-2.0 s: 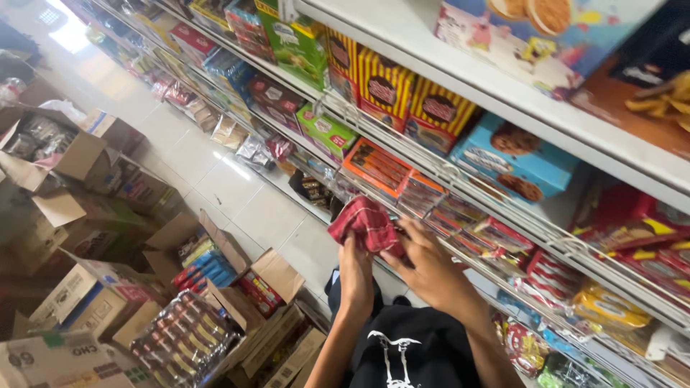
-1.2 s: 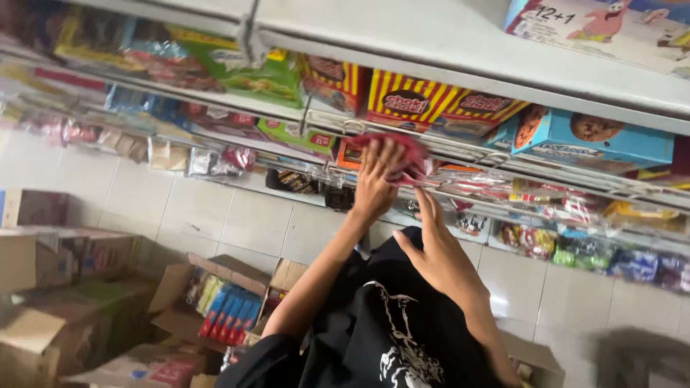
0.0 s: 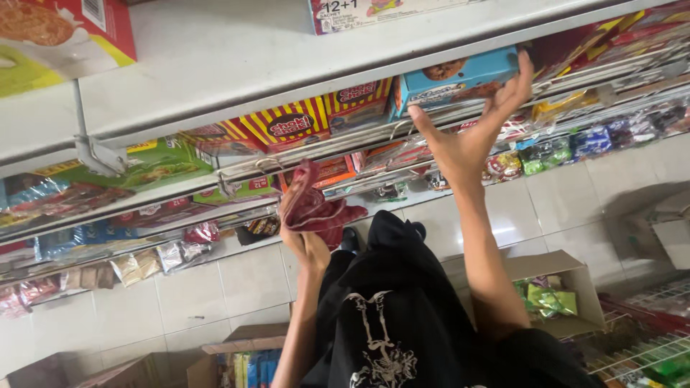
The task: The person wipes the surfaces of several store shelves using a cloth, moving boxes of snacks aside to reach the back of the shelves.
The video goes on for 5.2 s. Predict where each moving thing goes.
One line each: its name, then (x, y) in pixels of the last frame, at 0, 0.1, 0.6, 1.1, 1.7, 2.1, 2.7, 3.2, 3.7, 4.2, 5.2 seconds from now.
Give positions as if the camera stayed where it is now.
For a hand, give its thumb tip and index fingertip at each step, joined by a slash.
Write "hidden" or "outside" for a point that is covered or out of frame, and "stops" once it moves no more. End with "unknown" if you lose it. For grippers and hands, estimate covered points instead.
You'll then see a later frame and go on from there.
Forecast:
red checked cloth: (316, 207) (329, 210) (357, 203) (437, 213) (589, 156) (596, 116) (523, 119) (530, 121) (452, 153) (417, 156) (319, 166)
left hand: (307, 225)/(300, 189) (312, 213)/(312, 188) (348, 195)/(344, 176) (384, 194)/(415, 190) (520, 174)/(512, 151) (493, 189)/(489, 172) (464, 240)/(462, 219) (449, 198)/(436, 184) (440, 174)/(435, 140) (426, 174)/(405, 140) (265, 190)/(254, 162)
right hand: (415, 119)/(520, 73) (420, 116)/(520, 68) (456, 151)/(506, 120) (470, 190)/(460, 191) (616, 172)/(612, 170) (591, 139)/(587, 121) (507, 135)/(518, 99) (509, 142)/(516, 116) (440, 181)/(434, 147) (381, 191)/(377, 164) (301, 194)/(303, 163)

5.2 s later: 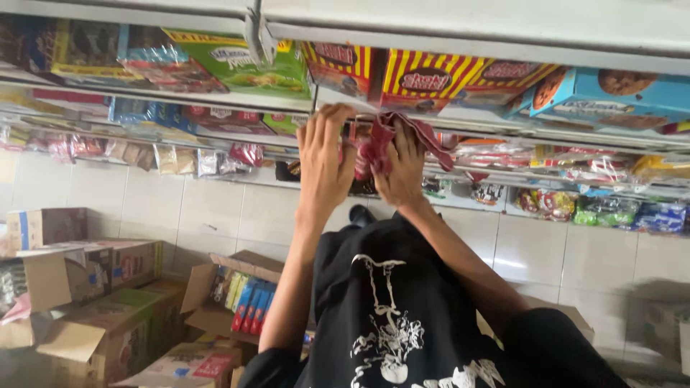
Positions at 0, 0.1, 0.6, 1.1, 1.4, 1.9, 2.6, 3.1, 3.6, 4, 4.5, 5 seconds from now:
red checked cloth: (401, 140) (393, 146) (376, 130) (345, 132) (474, 135) (459, 137) (430, 132) (425, 147) (444, 177) (435, 180) (428, 171) (429, 182)
yellow-red striped Choki Choki box: (337, 67) (337, 67) (337, 67) (337, 67) (337, 67) (337, 67) (337, 67) (337, 67) (346, 52) (340, 58) (344, 64) (344, 65)
left hand: (347, 145)/(350, 112) (346, 148)/(346, 114) (304, 150)/(275, 126) (328, 168)/(297, 131) (337, 154)/(316, 117) (366, 144)/(351, 108) (365, 150)/(347, 110) (347, 116)/(305, 88) (374, 70)/(335, 45) (374, 76)/(332, 35) (382, 87)/(338, 38) (385, 86)/(343, 37)
right hand: (371, 162)/(386, 131) (362, 169)/(369, 143) (317, 143)/(324, 109) (354, 138)/(360, 102) (489, 154)/(517, 131) (427, 158)/(450, 119) (384, 145)/(399, 110) (422, 161)/(428, 126) (418, 146)/(454, 112) (416, 150)/(454, 107) (417, 147)/(450, 105) (416, 156)/(457, 110)

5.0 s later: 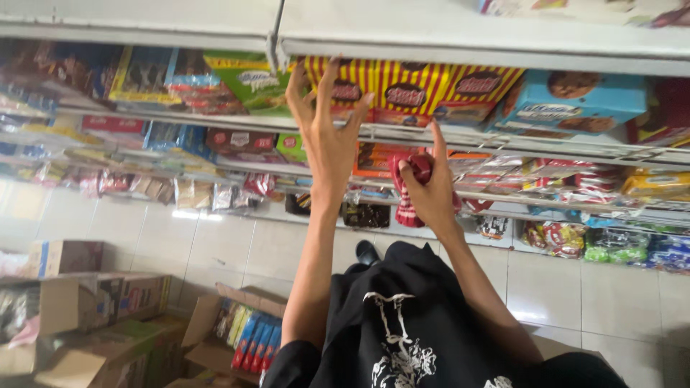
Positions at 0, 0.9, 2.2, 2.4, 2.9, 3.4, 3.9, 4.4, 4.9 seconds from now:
red checked cloth: (416, 185) (465, 167) (466, 178) (468, 180) (470, 188) (474, 191) (467, 195) (481, 203) (459, 226)
yellow-red striped Choki Choki box: (472, 94) (481, 92) (476, 95) (476, 91) (476, 94) (474, 96) (466, 98) (451, 112) (451, 112)
left hand: (370, 98)/(334, 59) (514, 106)/(472, 65) (497, 109)/(503, 90) (502, 108)/(504, 91) (518, 99)/(510, 86) (515, 92)/(500, 84) (512, 103)/(507, 81) (491, 128)/(483, 105) (449, 208)/(439, 211)
right hand: (404, 163)/(436, 121) (454, 132)/(480, 106) (466, 161)/(504, 113) (467, 164)/(505, 114) (459, 168)/(499, 109) (463, 173)/(497, 117) (455, 175)/(489, 122) (470, 186)/(494, 134) (470, 224)/(477, 192)

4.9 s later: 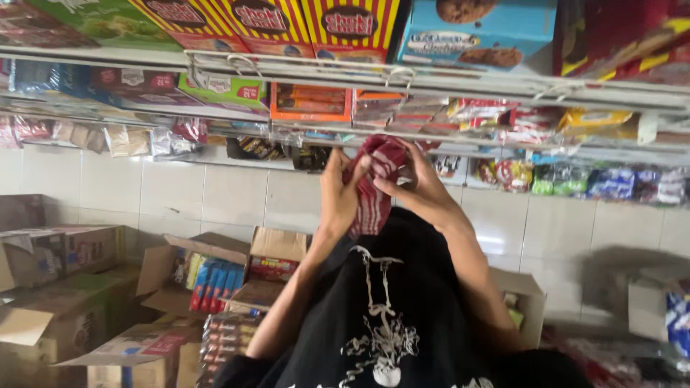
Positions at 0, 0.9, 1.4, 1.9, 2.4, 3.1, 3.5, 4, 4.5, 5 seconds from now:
red checked cloth: (375, 178) (537, 105) (612, 133) outside outside (477, 184) (428, 217) (327, 181) (245, 154) (268, 129)
left hand: (366, 158)/(355, 161) (446, 163)/(450, 157) (551, 163)/(551, 156) (680, 181)/(678, 153) (619, 178)/(602, 147) (471, 195)/(457, 180) (397, 219)/(420, 207) (314, 176)/(320, 169) (250, 134)/(225, 129) (271, 108)/(235, 113)
right hand: (384, 176)/(395, 139) (523, 111)/(590, 107) (606, 150)/(670, 142) outside outside (518, 239)/(527, 207) (473, 171)/(470, 146) (389, 156)/(395, 147) (283, 178)/(287, 172) (351, 158)/(350, 157)

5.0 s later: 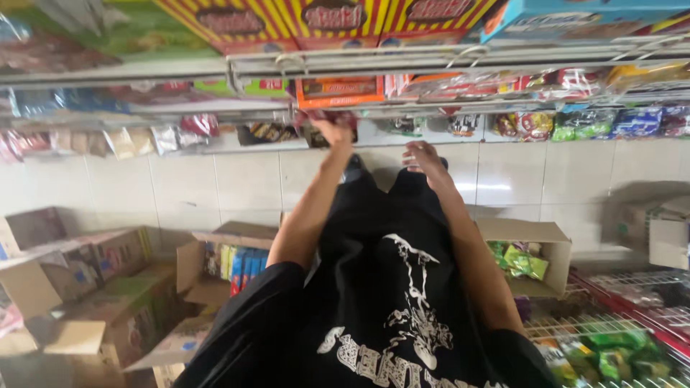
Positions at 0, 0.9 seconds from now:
red checked cloth: (329, 122) (417, 96)
left hand: (332, 98)/(292, 108) (421, 89)/(413, 74)
right hand: (409, 144)/(406, 143) (473, 102)/(454, 103)

